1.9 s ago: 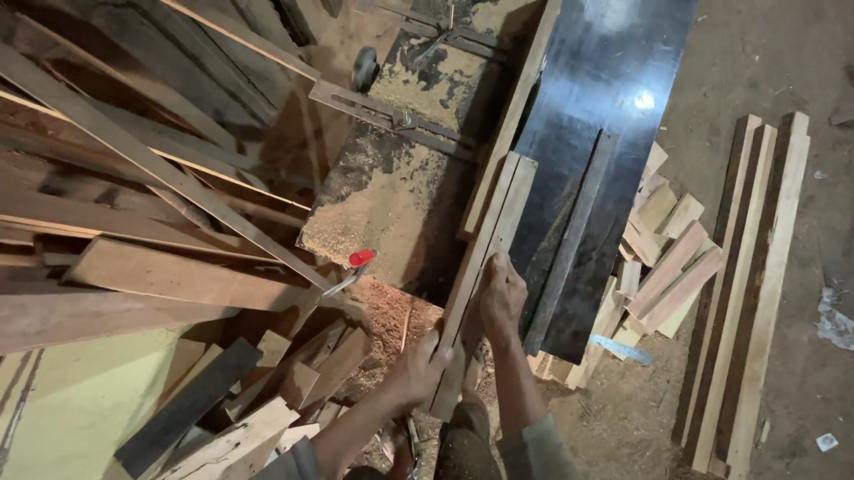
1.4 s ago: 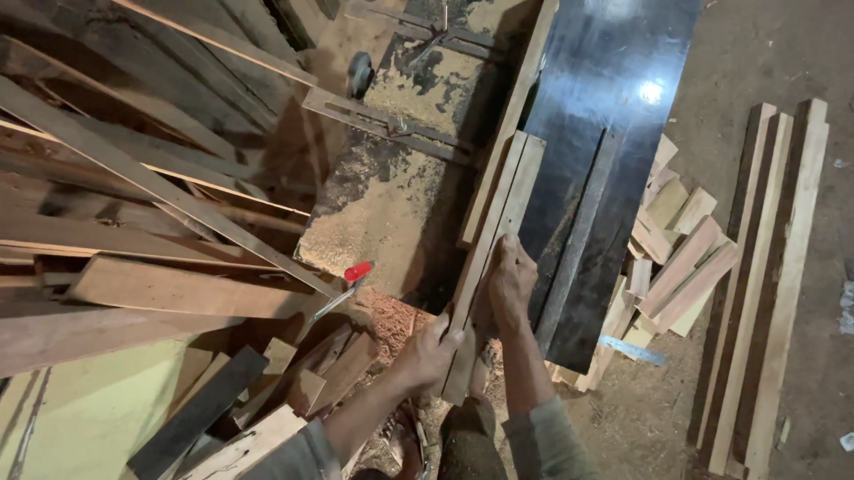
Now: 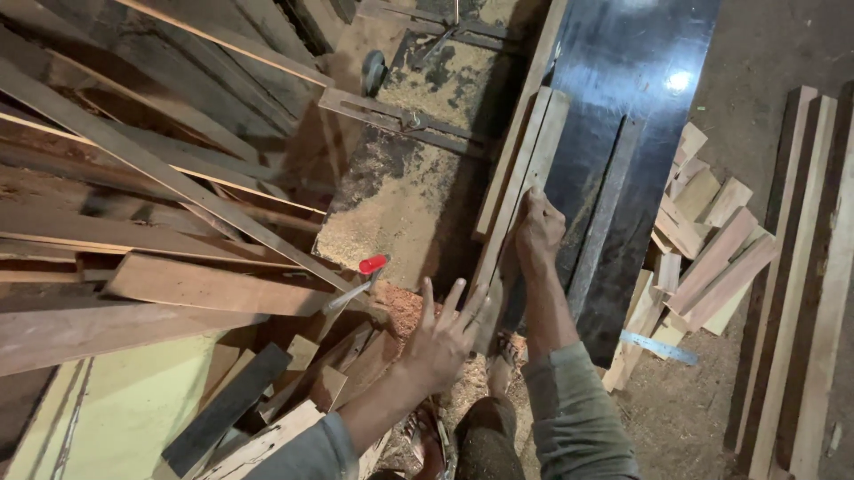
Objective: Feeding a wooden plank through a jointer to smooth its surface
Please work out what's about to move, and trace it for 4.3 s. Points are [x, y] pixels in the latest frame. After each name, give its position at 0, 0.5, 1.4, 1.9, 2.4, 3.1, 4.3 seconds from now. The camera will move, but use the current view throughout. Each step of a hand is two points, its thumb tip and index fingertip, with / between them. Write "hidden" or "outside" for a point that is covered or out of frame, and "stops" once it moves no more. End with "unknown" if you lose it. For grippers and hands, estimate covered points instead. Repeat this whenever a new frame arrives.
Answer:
pale wooden plank with a lengthwise groove: [518, 208] [519, 195] [530, 168] [533, 157] [538, 140] [543, 132] [549, 113]
left hand: [457, 344]/[490, 302] [468, 324]/[487, 293] [476, 305]/[496, 265] [475, 287]/[494, 258] [481, 279]/[499, 241] [479, 266]/[511, 227] [502, 222]/[519, 190]
right hand: [533, 189]/[533, 189] [537, 175]/[534, 178] [549, 157]/[535, 162] [522, 210]/[523, 205] [526, 195]/[524, 191] [527, 208]/[525, 202] [537, 173]/[531, 176]

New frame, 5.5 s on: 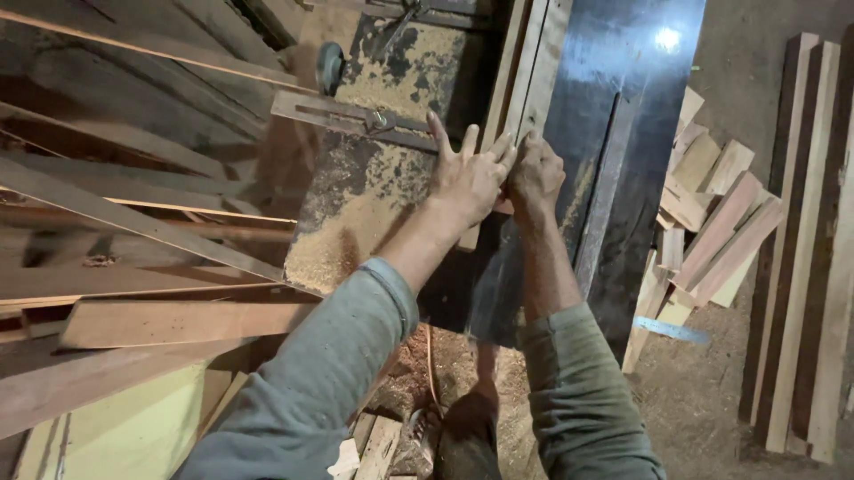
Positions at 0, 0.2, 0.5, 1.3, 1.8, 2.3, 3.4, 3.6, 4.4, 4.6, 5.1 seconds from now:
pale wooden plank with a lengthwise groove: [536, 77] [538, 71] [541, 59] [544, 39] [546, 32] [547, 24] outside outside outside outside outside
left hand: [496, 188]/[512, 149] [497, 182]/[514, 143] [500, 171]/[516, 133] [495, 155]/[520, 115] [506, 142]/[520, 104] [507, 124]/[525, 91] [516, 96]/[536, 61] [519, 83]/[541, 47] outside outside outside
right hand: [532, 129]/[522, 138] [531, 122]/[524, 135] [534, 111]/[522, 125] [538, 95]/[525, 110] [541, 87]/[526, 103] [543, 73]/[528, 97] [554, 47]/[535, 79] [558, 30]/[536, 64] [687, 56]/[678, 62] [759, 148]/[736, 140] [750, 249]/[739, 227]

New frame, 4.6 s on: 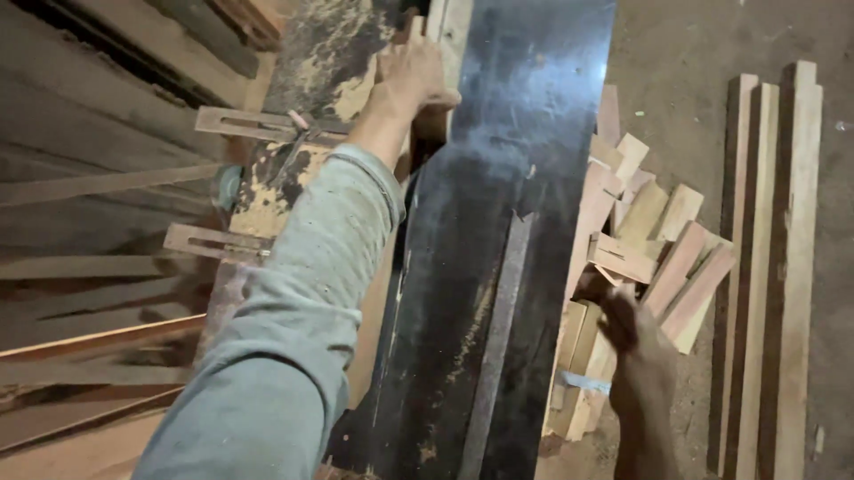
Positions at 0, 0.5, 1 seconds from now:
pale wooden plank with a lengthwise groove: [448, 29] [498, 79] [657, 399]
left hand: [454, 82]/[428, 25] [508, 150]/[479, 134] outside/[583, 428]
right hand: [627, 311]/[612, 292] [638, 399]/[631, 368] [653, 422]/[625, 410]

